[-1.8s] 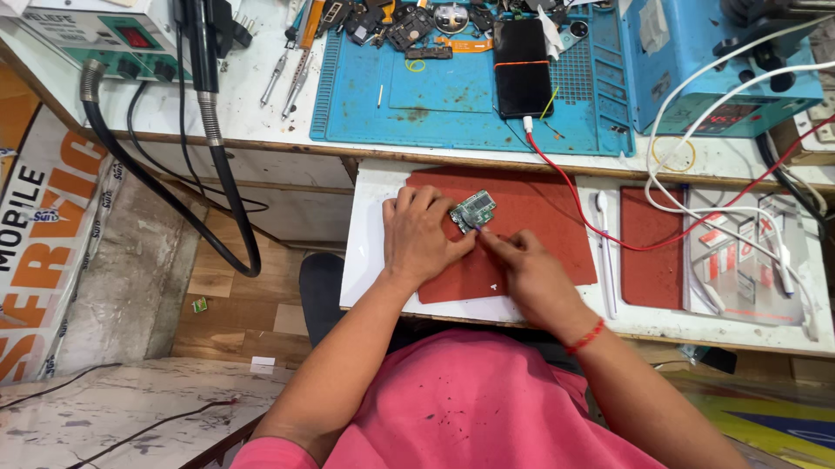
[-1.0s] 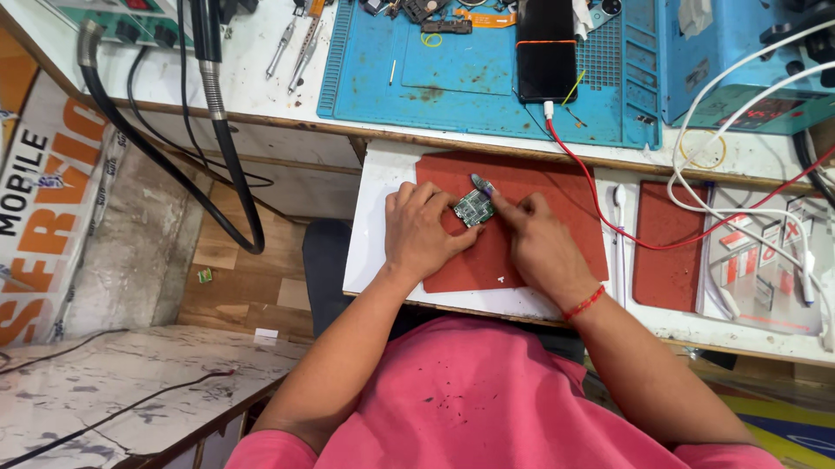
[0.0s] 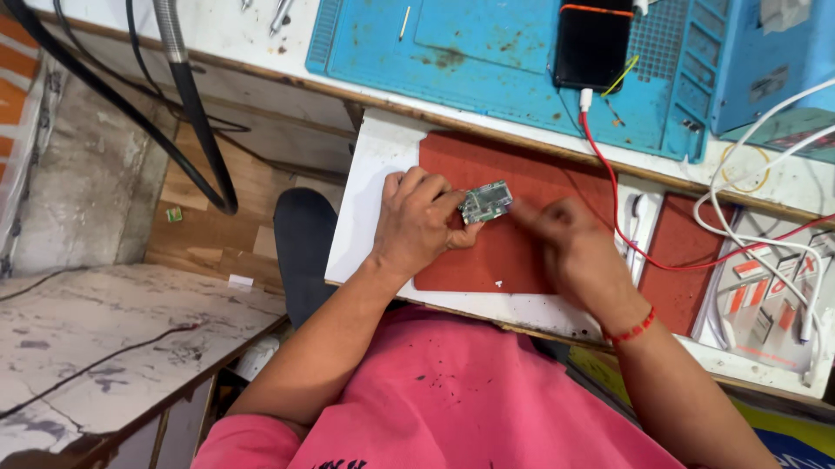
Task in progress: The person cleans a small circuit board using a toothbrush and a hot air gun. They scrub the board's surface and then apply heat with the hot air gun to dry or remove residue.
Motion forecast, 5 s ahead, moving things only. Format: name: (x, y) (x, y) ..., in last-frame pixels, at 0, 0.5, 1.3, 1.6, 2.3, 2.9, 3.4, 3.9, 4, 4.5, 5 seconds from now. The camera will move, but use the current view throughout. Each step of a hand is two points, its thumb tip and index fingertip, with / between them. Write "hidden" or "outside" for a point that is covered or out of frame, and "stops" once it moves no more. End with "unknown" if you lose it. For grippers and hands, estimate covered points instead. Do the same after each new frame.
purple toothbrush: (524, 215) (499, 218) (514, 221) (517, 214) (511, 219) (518, 209) (500, 233) (508, 237) (498, 220) (535, 229) (529, 205)
right hand: (552, 239)/(513, 204) (524, 242)/(493, 205) (537, 248)/(505, 207) (535, 245)/(512, 199) (531, 252)/(504, 205) (536, 237)/(510, 192) (526, 267)/(493, 220) (537, 269)/(501, 220) (522, 251)/(493, 203) (554, 256)/(526, 208) (547, 237)/(521, 187)

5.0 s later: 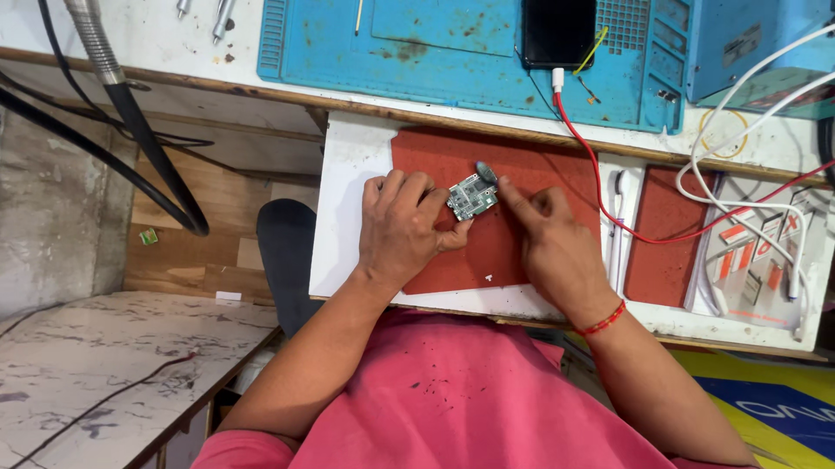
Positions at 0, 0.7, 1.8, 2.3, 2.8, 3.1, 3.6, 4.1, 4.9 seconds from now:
purple toothbrush: (513, 198) (519, 209) (510, 208) (483, 215) (504, 210) (513, 217) (478, 240) (447, 246) (406, 219)
small green circuit board: (472, 194) (476, 196) (476, 197) (479, 193) (481, 193) (479, 190) (479, 190) (479, 190) (455, 194)
left hand: (464, 223)/(444, 197) (466, 229)/(443, 196) (465, 227)/(445, 196) (462, 229)/(442, 187) (466, 229)/(441, 189) (471, 231)/(449, 206) (460, 241)/(471, 252) (425, 258)/(437, 234) (402, 240)/(404, 230)
right hand: (534, 229)/(503, 180) (539, 236)/(508, 192) (531, 234)/(501, 195) (511, 245)/(474, 199) (521, 236)/(496, 196) (520, 237)/(510, 199) (513, 234)/(533, 177) (516, 216)/(495, 202) (479, 213)/(465, 172)

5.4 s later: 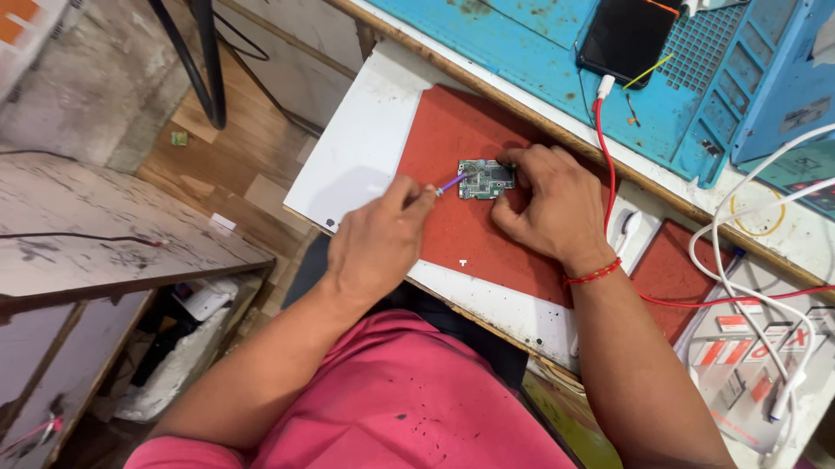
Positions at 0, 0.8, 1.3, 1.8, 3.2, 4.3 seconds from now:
purple toothbrush: (436, 191) (449, 213) (440, 177) (444, 163) (439, 168) (455, 190)
left hand: (422, 210)/(432, 194) (425, 229)/(445, 206) (416, 189)/(440, 174) (424, 171)/(443, 154) (420, 179)/(434, 169) (420, 211)/(449, 178)
right hand: (505, 196)/(504, 162) (502, 197)/(506, 160) (512, 194)/(518, 154) (504, 191)/(529, 155) (513, 187)/(516, 160) (512, 187)/(530, 134)

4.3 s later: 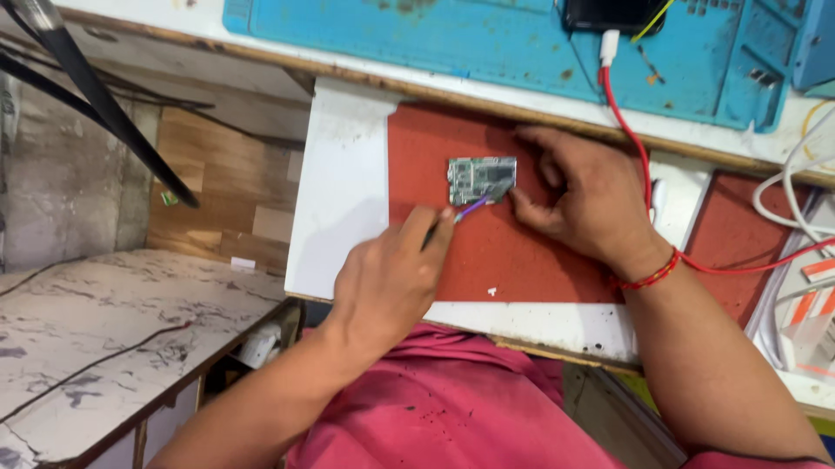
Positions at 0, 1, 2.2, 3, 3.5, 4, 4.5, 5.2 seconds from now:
purple toothbrush: (455, 218) (437, 207) (427, 218) (448, 239) (444, 231) (432, 208) (433, 199) (433, 217)
small green circuit board: (481, 180) (491, 188) (492, 201) (490, 195) (493, 193) (481, 186) (484, 191) (490, 199)
left hand: (424, 251)/(445, 207) (423, 223)/(432, 207) (409, 239)/(423, 214) (427, 259)/(440, 234) (419, 252)/(439, 225) (414, 229)/(426, 209) (415, 225)/(426, 200) (411, 241)/(429, 217)
right hand: (516, 194)/(522, 132) (501, 216)/(505, 172) (513, 217)/(503, 170) (515, 213)/(504, 169) (518, 211)/(504, 168) (520, 207)/(505, 163) (514, 203)/(508, 170) (522, 207)/(512, 174)

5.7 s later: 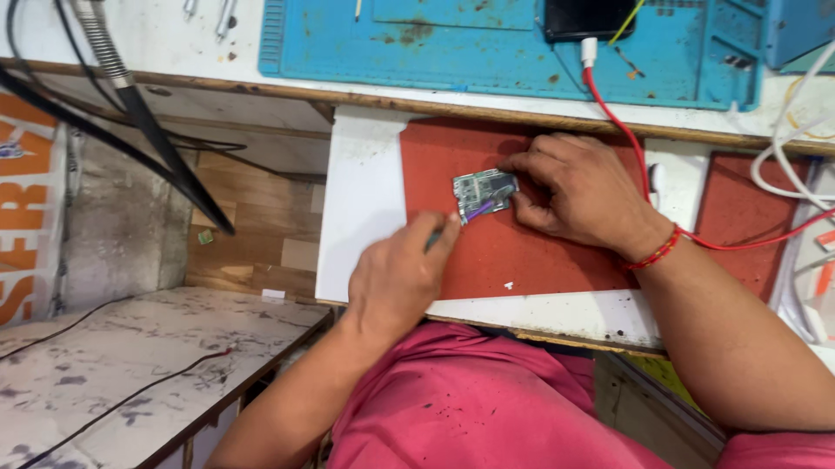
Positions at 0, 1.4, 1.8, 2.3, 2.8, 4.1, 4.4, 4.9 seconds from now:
purple toothbrush: (461, 220) (452, 209) (444, 213) (450, 220) (453, 232) (431, 214) (444, 215) (426, 208)
small green circuit board: (485, 193) (467, 189) (469, 190) (476, 188) (475, 188) (482, 187) stops
left hand: (443, 238)/(457, 219) (433, 239)/(444, 209) (428, 243)/(438, 215) (429, 248)/(441, 215) (432, 258)/(447, 224) (419, 229)/(425, 215) (429, 235)/(438, 217) (416, 224)/(420, 216)
right hand: (517, 197)/(503, 164) (498, 196)/(486, 146) (504, 193)/(491, 149) (512, 195)/(498, 146) (508, 193)/(496, 144) (498, 212)/(494, 165) (508, 204)/(490, 160) (504, 206)/(495, 164)

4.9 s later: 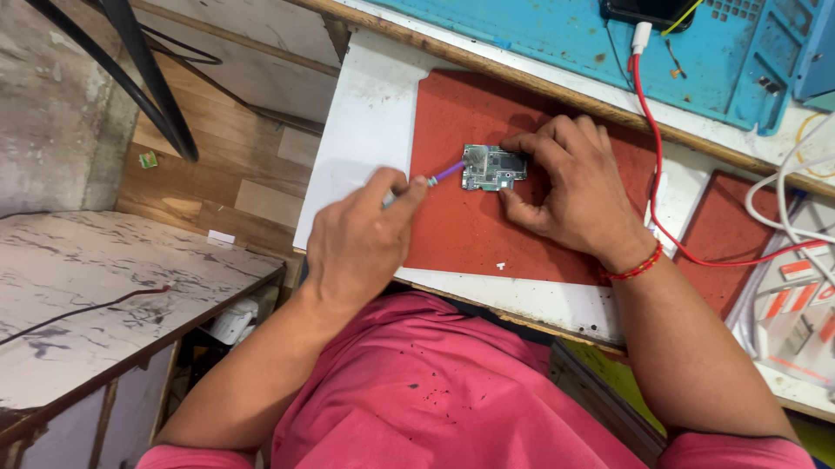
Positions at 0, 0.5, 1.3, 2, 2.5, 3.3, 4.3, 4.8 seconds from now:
purple toothbrush: (431, 181) (423, 180) (436, 180) (434, 191) (456, 206) (415, 173) (438, 197) (552, 185)
left hand: (416, 196)/(422, 189) (407, 202)/(418, 185) (415, 201)/(434, 180) (414, 213)/(432, 199) (433, 220)/(447, 207) (400, 195)/(410, 177) (433, 217)/(439, 203) (466, 220)/(456, 171)
right hand: (508, 194)/(509, 148) (512, 190)/(505, 139) (521, 192)/(514, 140) (515, 195)/(507, 149) (517, 193)/(506, 144) (516, 195)/(504, 149) (501, 202)/(507, 154) (551, 204)/(563, 165)

